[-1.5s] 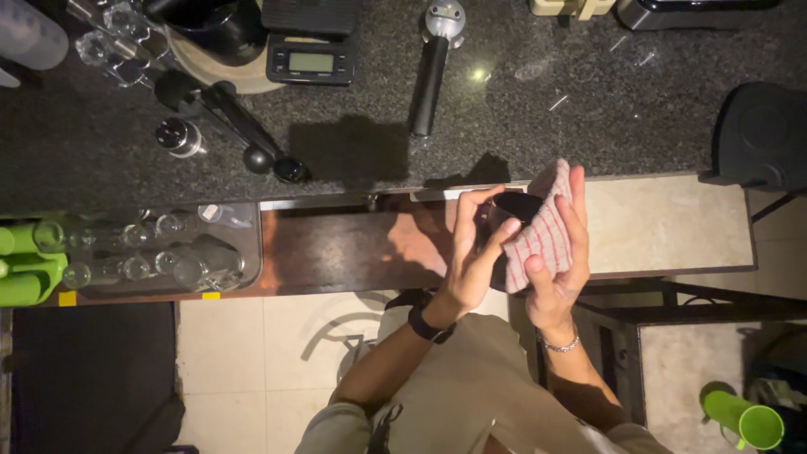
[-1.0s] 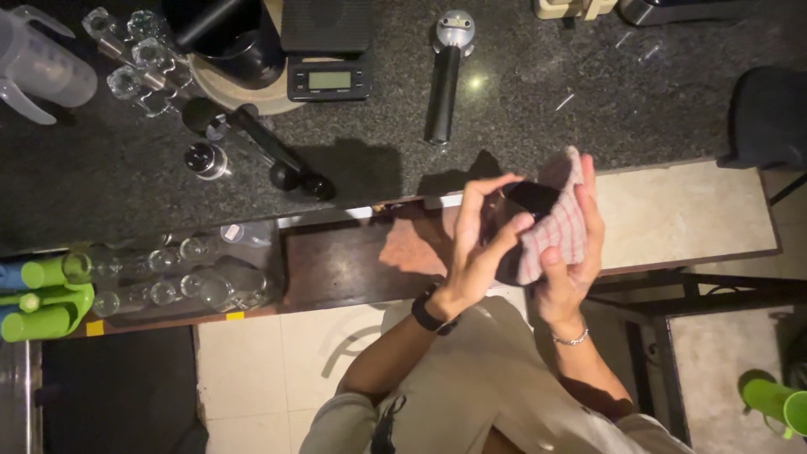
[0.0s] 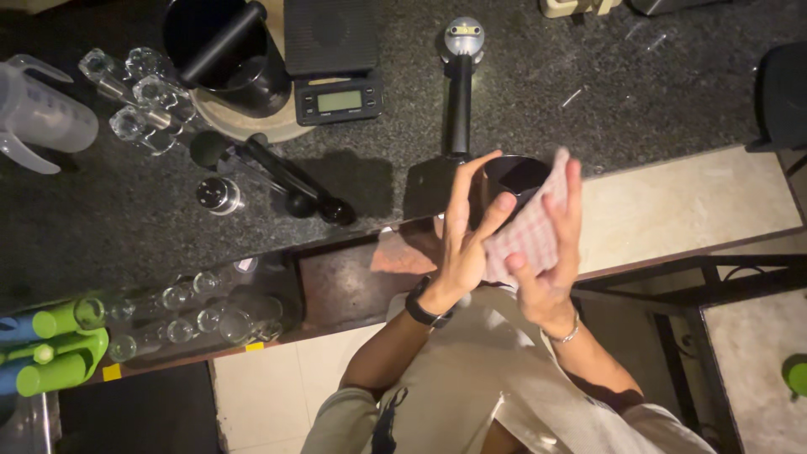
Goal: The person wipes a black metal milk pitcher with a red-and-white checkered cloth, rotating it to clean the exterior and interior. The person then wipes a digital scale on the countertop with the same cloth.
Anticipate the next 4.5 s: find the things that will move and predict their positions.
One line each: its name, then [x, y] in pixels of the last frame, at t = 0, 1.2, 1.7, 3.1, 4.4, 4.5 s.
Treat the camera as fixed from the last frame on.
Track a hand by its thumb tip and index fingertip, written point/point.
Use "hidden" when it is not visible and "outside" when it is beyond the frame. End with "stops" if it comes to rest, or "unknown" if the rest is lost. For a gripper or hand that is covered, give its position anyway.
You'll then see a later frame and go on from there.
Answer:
black metal milk pitcher: [508, 198] [524, 192] [508, 183] [511, 201] [500, 209] [519, 218]
red-and-white checkered cloth: [530, 233] [559, 213] [538, 233] [565, 201] [569, 196] [586, 191]
left hand: [509, 198]/[497, 157] [535, 206]/[507, 163] [511, 194]/[485, 148] [532, 231]/[488, 158] [535, 219]/[493, 163] [550, 231]/[508, 168]
right hand: [510, 256]/[549, 192] [537, 245]/[577, 177] [506, 255]/[549, 195] [579, 200]/[559, 158] [564, 200]/[583, 157] [577, 196]/[588, 152]

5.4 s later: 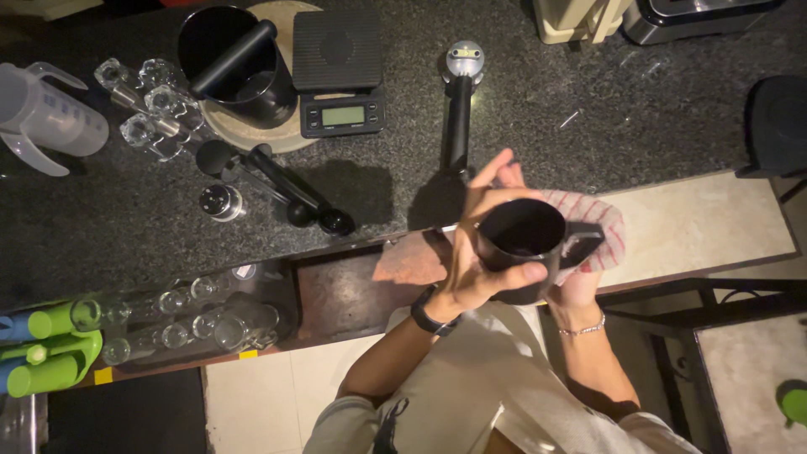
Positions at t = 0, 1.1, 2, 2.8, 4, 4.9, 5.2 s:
black metal milk pitcher: [521, 246] [554, 220] [567, 211] [577, 205] [566, 215] [573, 205] [583, 198]
red-and-white checkered cloth: [593, 222] [530, 175] [519, 203] [515, 215] [527, 206] [532, 218] [535, 227]
left hand: [542, 269]/[532, 205] [523, 223]/[523, 175] [529, 227]/[525, 177] [528, 235]/[514, 186] [533, 242]/[521, 176] [525, 231]/[525, 171] [542, 244]/[530, 179]
right hand: [588, 211]/[564, 220] [570, 254]/[574, 174] [595, 238]/[575, 162] [592, 235]/[586, 165] [579, 243]/[570, 169] [584, 226]/[570, 162] [607, 222]/[588, 153]

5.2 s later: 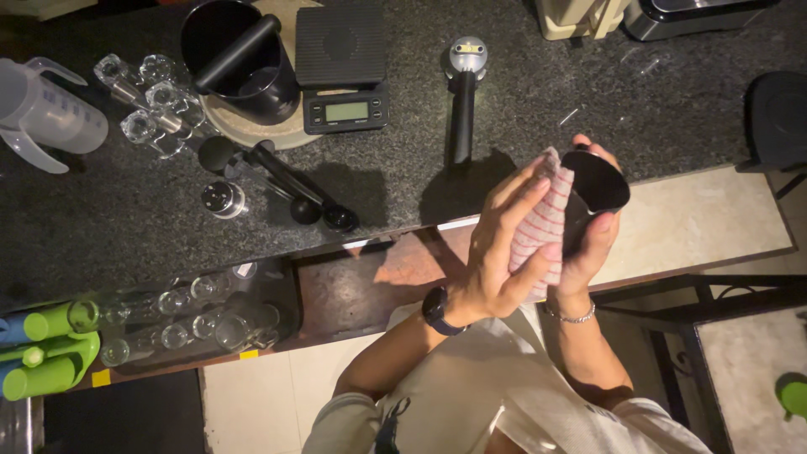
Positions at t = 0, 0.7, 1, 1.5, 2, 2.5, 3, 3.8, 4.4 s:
black metal milk pitcher: [589, 195] [600, 187] [586, 201] [559, 195] [566, 187] [576, 185] [570, 194] [562, 191] [572, 201]
red-and-white checkered cloth: [542, 224] [560, 214] [552, 206] [506, 197] [514, 202] [528, 223] [514, 205] [502, 200] [508, 214]
left hand: [549, 242]/[537, 175] [556, 249]/[556, 189] [546, 241]/[546, 183] [509, 221]/[495, 170] [529, 232]/[498, 178] [545, 245]/[505, 187] [521, 228]/[502, 164] [486, 204]/[489, 140] [514, 188]/[507, 171]
right hand: [615, 219]/[594, 150] [599, 222]/[577, 156] [577, 222]/[561, 158] [568, 217]/[569, 158] [582, 206]/[579, 162] [618, 200]/[582, 167] [606, 210]/[587, 171] [563, 211]/[576, 169] [574, 221]/[588, 158]

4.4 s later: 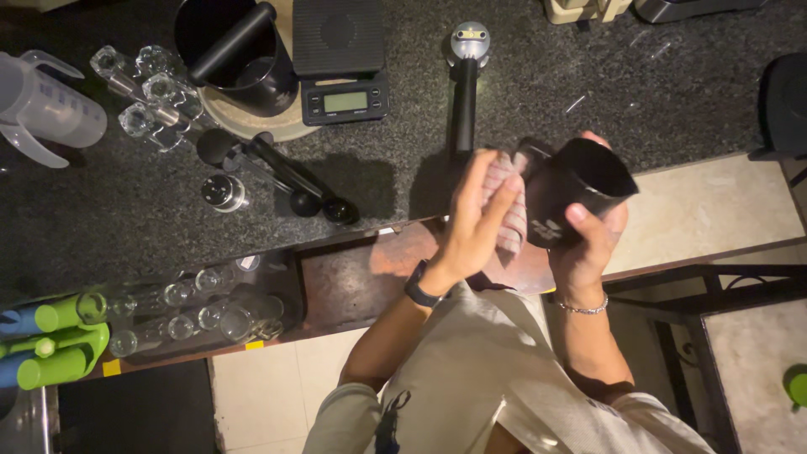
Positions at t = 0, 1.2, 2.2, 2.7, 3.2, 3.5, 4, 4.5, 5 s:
black metal milk pitcher: [574, 192] [580, 210] [581, 217] [586, 214] [580, 201] [575, 185] [558, 180] [577, 172] [587, 173]
red-and-white checkered cloth: [508, 206] [515, 205] [528, 203] [528, 198] [526, 200] [522, 199] [498, 177] [512, 196] [520, 206]
left hand: [515, 179]/[507, 161] [518, 194]/[512, 154] [529, 212]/[542, 173] [523, 204]/[530, 167] [512, 210]/[512, 150] [509, 210]/[499, 152] [502, 202]/[478, 145] [517, 214]/[497, 152] [526, 212]/[509, 146]
right hand: [576, 213]/[592, 147] [581, 225]/[595, 169] [586, 219]/[580, 166] [606, 212]/[592, 161] [615, 203]/[585, 151] [599, 198]/[580, 152] [561, 202]/[580, 157] [596, 193]/[613, 153] [608, 192]/[622, 150]

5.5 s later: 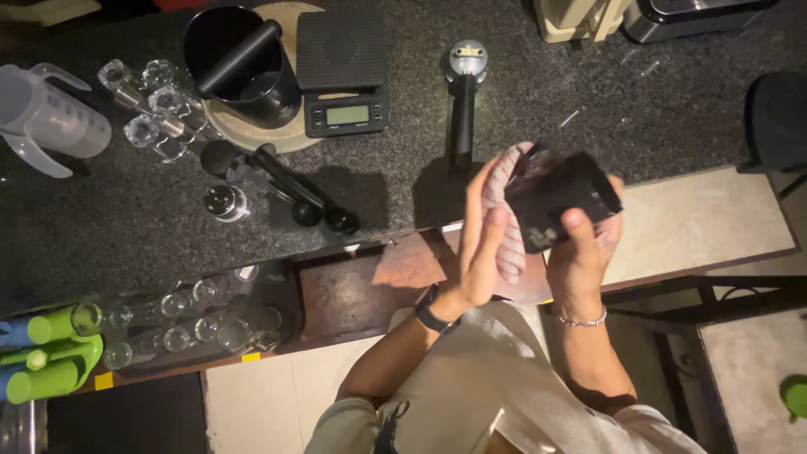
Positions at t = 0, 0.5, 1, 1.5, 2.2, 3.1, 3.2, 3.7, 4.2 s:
black metal milk pitcher: [562, 199] [565, 214] [570, 215] [564, 226] [578, 212] [585, 198] [588, 194] [585, 173] [581, 202]
red-and-white checkered cloth: [504, 206] [509, 208] [511, 212] [526, 211] [527, 203] [543, 203] [547, 205] [579, 217] [559, 182]
left hand: [495, 208]/[497, 153] [506, 198]/[498, 164] [509, 203]/[506, 169] [518, 217]/[524, 189] [527, 236]/[515, 177] [550, 243]/[530, 172] [548, 244]/[535, 176] [560, 260]/[580, 218] [543, 233]/[557, 182]
right hand: [570, 211]/[586, 172] [557, 226]/[578, 179] [560, 232]/[580, 180] [580, 224]/[570, 183] [570, 221]/[579, 165] [586, 215]/[584, 162] [598, 213]/[584, 161] [634, 198]/[591, 151] [627, 216]/[578, 158]

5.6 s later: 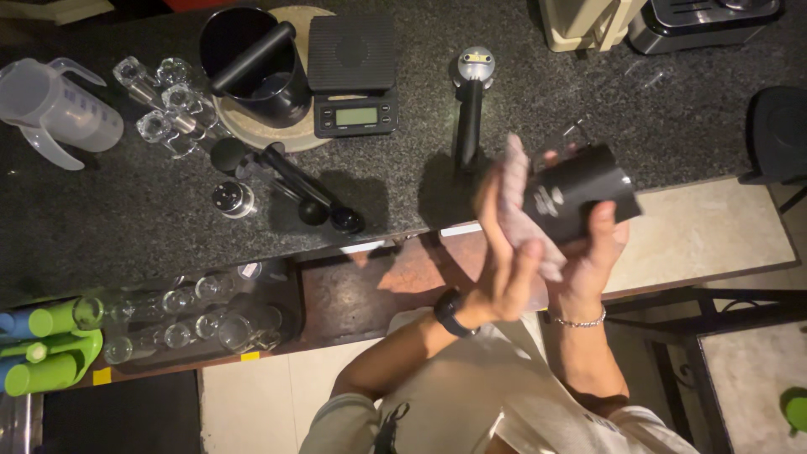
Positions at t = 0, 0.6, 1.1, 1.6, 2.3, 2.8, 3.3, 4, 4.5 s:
black metal milk pitcher: [579, 193] [566, 199] [575, 196] [573, 195] [569, 221] [570, 226] [570, 229] [574, 220] [571, 216]
red-and-white checkered cloth: [518, 208] [508, 201] [513, 211] [511, 208] [504, 211] [507, 213] [513, 209] [511, 197] [517, 187]
left hand: [529, 247]/[491, 168] [505, 227]/[486, 150] [509, 242]/[498, 161] [511, 228]/[502, 152] [512, 201]/[510, 172] [515, 206]/[510, 172] [516, 204]/[509, 167] [506, 230]/[496, 184] [525, 220]/[500, 169]
right hand: [606, 209]/[587, 159] [586, 216]/[598, 163] [597, 220]/[613, 164] [581, 225]/[619, 163] [598, 234]/[577, 186] [597, 237]/[573, 190] [596, 237]/[572, 189] [609, 232]/[575, 182] [601, 227]/[579, 171]

